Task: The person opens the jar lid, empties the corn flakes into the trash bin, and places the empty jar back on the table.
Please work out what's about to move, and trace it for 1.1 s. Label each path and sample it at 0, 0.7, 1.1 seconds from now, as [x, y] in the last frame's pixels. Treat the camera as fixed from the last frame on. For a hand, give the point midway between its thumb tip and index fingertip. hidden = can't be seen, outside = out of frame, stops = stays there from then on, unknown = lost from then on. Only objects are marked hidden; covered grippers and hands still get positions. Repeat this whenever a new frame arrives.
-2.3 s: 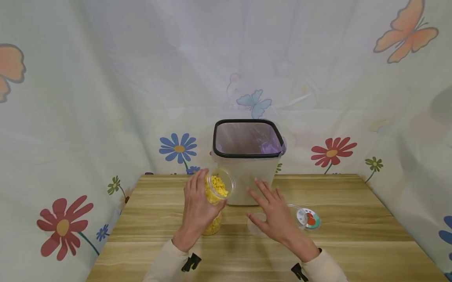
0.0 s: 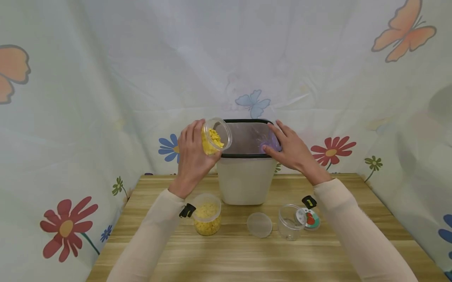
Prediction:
clear plastic jar without lid: [215, 137] [217, 128] [217, 127]
left hand: [217, 137] [219, 128] [219, 127]

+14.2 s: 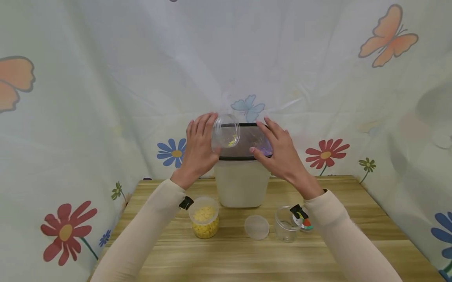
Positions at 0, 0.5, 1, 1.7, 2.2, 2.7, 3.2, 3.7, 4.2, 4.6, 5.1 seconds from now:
clear plastic jar without lid: [224, 132] [220, 141] [221, 155] [225, 186] [229, 200] [232, 209] [240, 218] [236, 218] stops
left hand: [222, 131] [221, 140] [224, 154] [228, 185] [232, 198] [234, 208] [243, 217] [240, 217] [238, 214] [237, 212] [236, 210]
right hand: [257, 136] [254, 154] [255, 170] [256, 189] [256, 198] [256, 203] stops

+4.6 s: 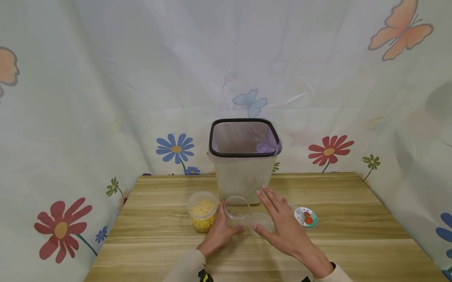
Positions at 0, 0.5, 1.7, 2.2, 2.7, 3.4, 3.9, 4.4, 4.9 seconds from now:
lidded plastic jar of corn flakes: [203, 212] [203, 212] [203, 212] [203, 212] [203, 212] [199, 208] [199, 208] [196, 206] [199, 200]
left hand: [237, 210] [236, 208] [239, 199] [226, 197] [209, 198] [206, 206] [206, 206] [204, 201] [209, 197]

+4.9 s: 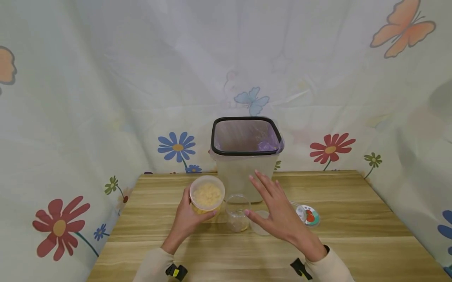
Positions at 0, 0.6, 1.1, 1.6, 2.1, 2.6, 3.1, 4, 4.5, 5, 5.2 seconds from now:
lidded plastic jar of corn flakes: [207, 197] [220, 193] [228, 195] [231, 196] stops
left hand: [211, 195] [225, 191] [236, 191] [242, 192] [247, 194] stops
right hand: [251, 193] [246, 190] [240, 189] [240, 186] [244, 186] [244, 187] [245, 188] [242, 199] [246, 186] [244, 192] [243, 196]

